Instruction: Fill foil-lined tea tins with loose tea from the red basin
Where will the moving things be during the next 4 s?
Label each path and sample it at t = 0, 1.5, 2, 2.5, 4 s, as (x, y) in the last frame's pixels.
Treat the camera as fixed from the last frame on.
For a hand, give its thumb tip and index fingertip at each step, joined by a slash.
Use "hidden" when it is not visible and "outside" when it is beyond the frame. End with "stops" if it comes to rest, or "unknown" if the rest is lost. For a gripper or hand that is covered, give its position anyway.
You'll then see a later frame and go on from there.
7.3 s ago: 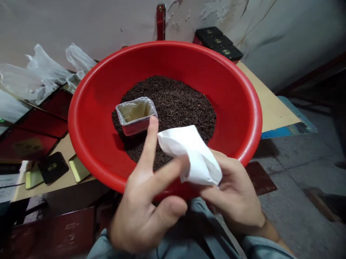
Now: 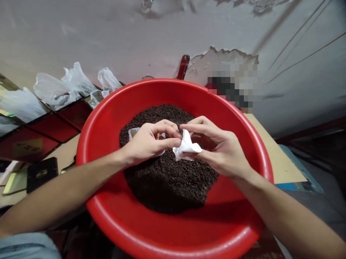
white paper tissue: (187, 147) outside hidden hidden hidden
red foil-lined tea tin: (137, 134) (137, 134) (137, 134) (147, 143) (148, 144)
right hand: (185, 151)/(184, 131) outside unknown

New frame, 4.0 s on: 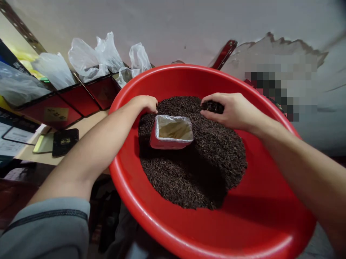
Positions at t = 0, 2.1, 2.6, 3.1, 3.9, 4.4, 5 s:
red foil-lined tea tin: (172, 133) (172, 133) (172, 133) (172, 133) (170, 133) (167, 132) (163, 131)
right hand: (200, 113)/(195, 106) (195, 140)/(201, 127) (204, 138)/(203, 126) (198, 121)/(196, 106) (198, 130)/(206, 121) (191, 133)/(202, 127) (202, 123)/(203, 118)

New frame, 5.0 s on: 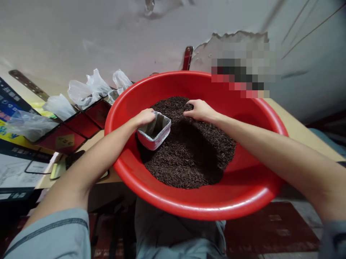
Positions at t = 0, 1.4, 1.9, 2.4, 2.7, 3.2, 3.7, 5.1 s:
right hand: (184, 115)/(184, 111) (188, 122)/(195, 122) (184, 121)/(192, 127) (183, 104)/(185, 111) (161, 88)/(165, 98) (156, 91)/(160, 104) (164, 87)/(160, 108) (185, 139)/(179, 131)

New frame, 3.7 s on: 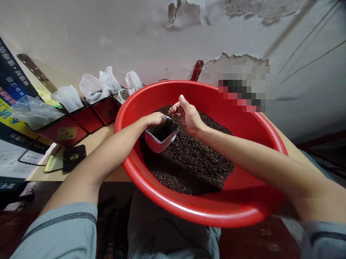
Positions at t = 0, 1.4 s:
right hand: (183, 93)/(174, 112) (190, 145)/(185, 137)

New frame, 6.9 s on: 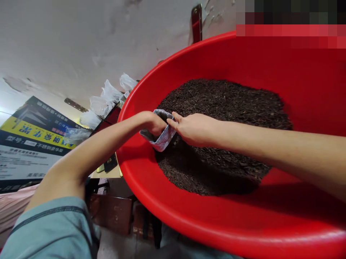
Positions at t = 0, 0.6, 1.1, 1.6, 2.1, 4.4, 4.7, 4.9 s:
right hand: (183, 131)/(167, 119) (184, 131)/(169, 119) (186, 134)/(191, 114) (196, 154)/(187, 136) (198, 137)/(190, 129) (200, 132)/(191, 122) (190, 120)/(181, 113) (169, 119)/(158, 113)

